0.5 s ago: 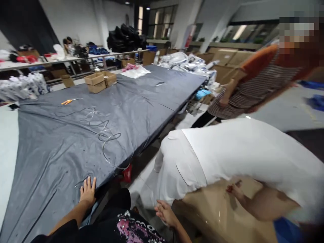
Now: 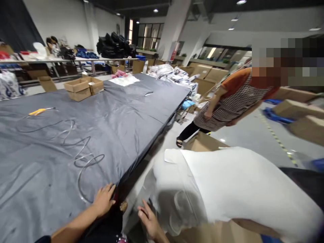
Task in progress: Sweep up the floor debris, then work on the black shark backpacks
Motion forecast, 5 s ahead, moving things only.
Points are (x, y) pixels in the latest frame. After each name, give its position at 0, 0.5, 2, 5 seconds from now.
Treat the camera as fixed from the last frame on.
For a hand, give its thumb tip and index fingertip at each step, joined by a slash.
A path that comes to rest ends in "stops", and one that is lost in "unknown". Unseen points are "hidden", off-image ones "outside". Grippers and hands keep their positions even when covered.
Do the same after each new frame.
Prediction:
left hand: (110, 204)/(114, 186) (149, 161)/(147, 151) (121, 170)/(119, 160) (140, 168)/(138, 163)
right hand: (140, 213)/(140, 201) (148, 209)/(146, 201) (153, 191)/(152, 182) unknown

